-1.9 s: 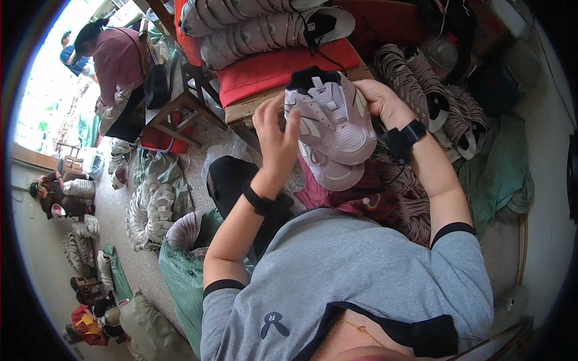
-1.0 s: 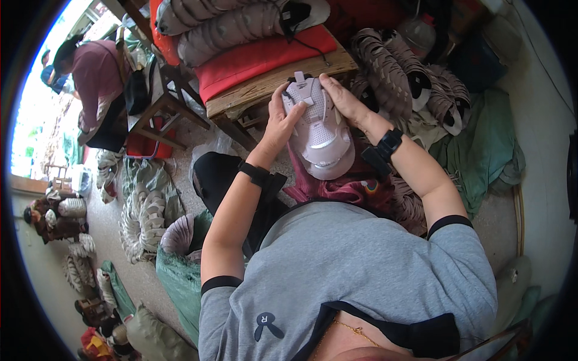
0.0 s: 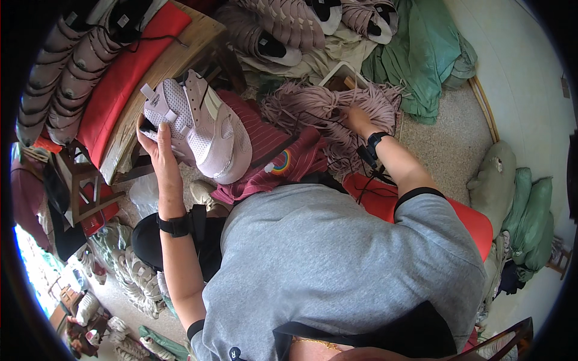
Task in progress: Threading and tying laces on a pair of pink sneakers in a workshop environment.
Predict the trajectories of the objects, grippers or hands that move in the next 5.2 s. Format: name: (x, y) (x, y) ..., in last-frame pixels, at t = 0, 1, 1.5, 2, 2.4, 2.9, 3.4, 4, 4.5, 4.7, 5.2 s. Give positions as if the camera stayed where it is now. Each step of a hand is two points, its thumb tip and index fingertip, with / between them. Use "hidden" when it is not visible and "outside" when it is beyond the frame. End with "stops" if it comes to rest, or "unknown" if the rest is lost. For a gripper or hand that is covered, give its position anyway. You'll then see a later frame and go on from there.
pink sneaker upper: (199, 125) (187, 129) (187, 129) (191, 129) (194, 127) (196, 127) (197, 125) (199, 123) stops
pink shoelace: hidden (238, 99) (241, 117) (197, 128) (203, 123) (202, 124) (199, 121) (199, 123) (200, 120) (200, 120) (194, 128)
left hand: (160, 124)/(145, 115) (203, 159)/(219, 161) (196, 169)/(211, 170) (188, 136)/(186, 130) (199, 142)/(191, 125) (200, 141)/(195, 127) (201, 141)/(194, 125) (200, 139)/(192, 130) (200, 136)/(191, 131) (200, 137)/(190, 131) (194, 134)/(187, 131)
right hand: (342, 120)/(339, 115) (287, 46)/(281, 46) (286, 52)/(272, 44) (209, 122)/(205, 122) (213, 103)/(208, 96) (213, 115)/(214, 111) (206, 114)/(203, 112) (207, 116)/(197, 106) (203, 116)/(202, 111) (206, 111)/(206, 105) (199, 124)/(196, 118)

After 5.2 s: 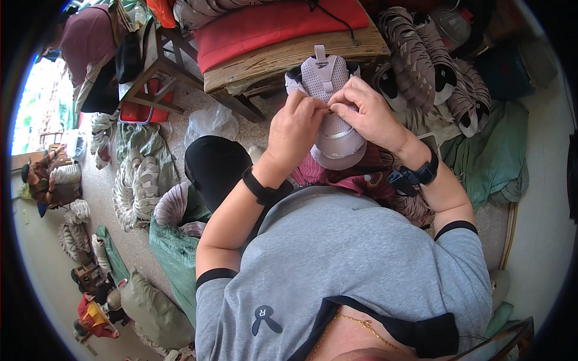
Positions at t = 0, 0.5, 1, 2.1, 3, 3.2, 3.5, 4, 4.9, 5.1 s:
pink shoelace: (329, 108) (311, 114) (329, 109) (331, 108) (331, 107) (334, 106) (332, 108) (342, 109) (337, 100) (346, 100)
left hand: (322, 112)/(321, 105) (132, 190)/(132, 192) (204, 112)/(207, 102) (314, 115)/(312, 105) (320, 98)/(319, 100) (331, 75)/(341, 80) (337, 75)/(343, 81) (331, 87)/(331, 88) (315, 74)/(319, 77) (316, 76)/(321, 78)
right hand: (336, 109)/(336, 103) (388, 125)/(389, 119) (440, 142)/(439, 136) (361, 104)/(355, 111) (348, 108)/(348, 116) (347, 111)/(350, 121) (351, 116)/(354, 111) (357, 114)/(356, 97) (343, 88)/(347, 91) (357, 46)/(351, 47)

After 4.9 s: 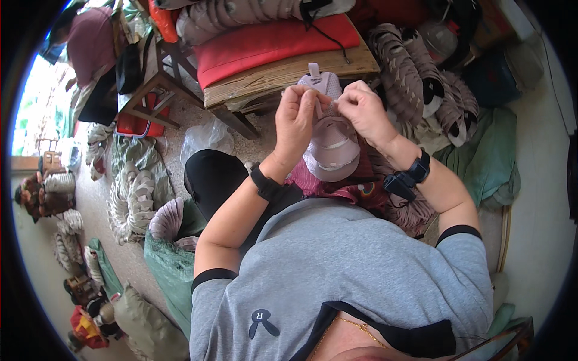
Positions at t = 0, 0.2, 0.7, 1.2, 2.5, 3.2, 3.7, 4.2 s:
pink shoelace: (331, 116) (339, 116) (322, 119) (399, 77) (287, 69) (333, 106) (322, 121) (325, 119)
left hand: (310, 91)/(314, 94) (311, 94)/(315, 95) (308, 94)/(305, 88) (361, 139)/(369, 140) outside/(230, 2) (131, 102)/(132, 97) (157, 149)/(158, 144) (294, 121)/(303, 123)
right hand: (335, 104)/(339, 107) (349, 64)/(344, 65) (322, 96)/(315, 92) unknown

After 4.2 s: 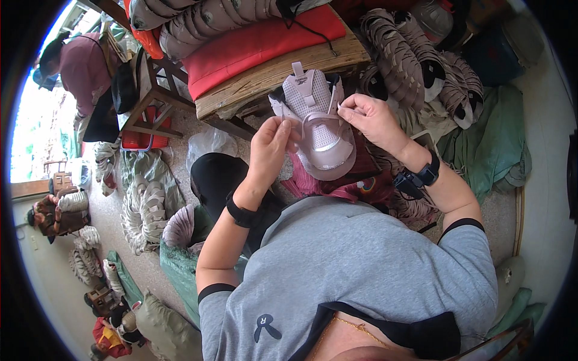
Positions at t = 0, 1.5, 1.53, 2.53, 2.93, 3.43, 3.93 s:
pink shoelace: (317, 116) (319, 119) (320, 118) (316, 119) (327, 116) stops
left hand: (286, 122)/(295, 123) (294, 126)/(292, 119) (296, 126)/(292, 120) (304, 136)/(297, 131) (286, 137)/(283, 135) (246, 117)/(251, 111) (319, 103)/(320, 97)
right hand: (343, 111)/(342, 113) (345, 110)/(339, 98) (344, 110)/(339, 99) (342, 120)/(343, 123) (398, 89)/(392, 92) (468, 91)/(465, 88) (343, 111)/(340, 109)

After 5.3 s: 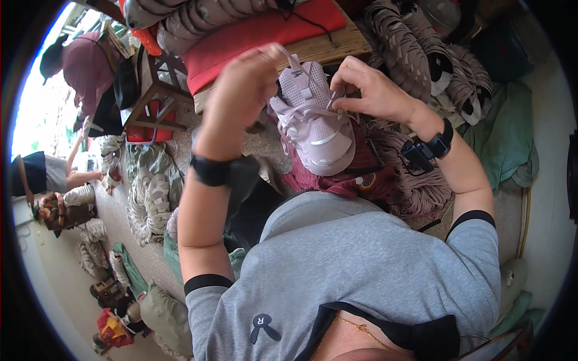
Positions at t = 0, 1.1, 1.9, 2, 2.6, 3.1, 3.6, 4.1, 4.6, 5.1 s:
pink shoelace: (309, 110) (309, 107) (316, 103) (318, 102) (305, 109) (299, 106) (301, 111) (312, 114) (316, 110) (312, 108)
left hand: (274, 53)/(281, 54) (253, 117)/(247, 100) (295, 122)/(290, 118) (288, 116)/(278, 111) (248, 109)/(244, 107) (243, 114)/(242, 108) (201, 138)/(204, 136) (166, 161)/(168, 156) (255, 124)/(266, 121) (263, 112)/(266, 110)
right hand: (341, 100)/(342, 90) (365, 58)/(357, 46) (376, 41)/(369, 37) (374, 49)/(367, 41) (335, 107)/(341, 110) (321, 93)/(319, 86) (370, 89)/(370, 92) (433, 89)/(426, 84) (407, 78)/(405, 73) (343, 97)/(344, 97)

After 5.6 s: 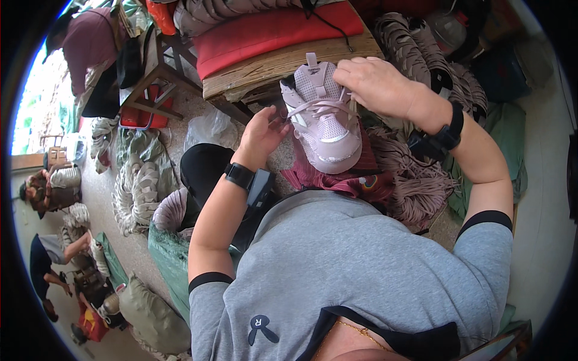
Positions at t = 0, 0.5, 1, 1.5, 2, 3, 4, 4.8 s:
pink shoelace: (318, 106) (312, 105) (313, 108) (301, 107) (298, 105) (299, 109) (302, 110) (308, 109)
left hand: (272, 107)/(276, 108) (246, 114)/(251, 108) (243, 141)/(242, 135) (179, 145)/(180, 138) (131, 130)/(135, 116) (246, 114)/(260, 105) (260, 118)/(264, 107) (294, 109)/(290, 112)
right hand: (350, 83)/(349, 79) (357, 101)/(357, 88) (352, 102)/(354, 89) (346, 95)/(353, 94) (346, 36)/(338, 44) (323, 84)/(323, 79) (311, 94)/(306, 86) (308, 89)/(304, 86)

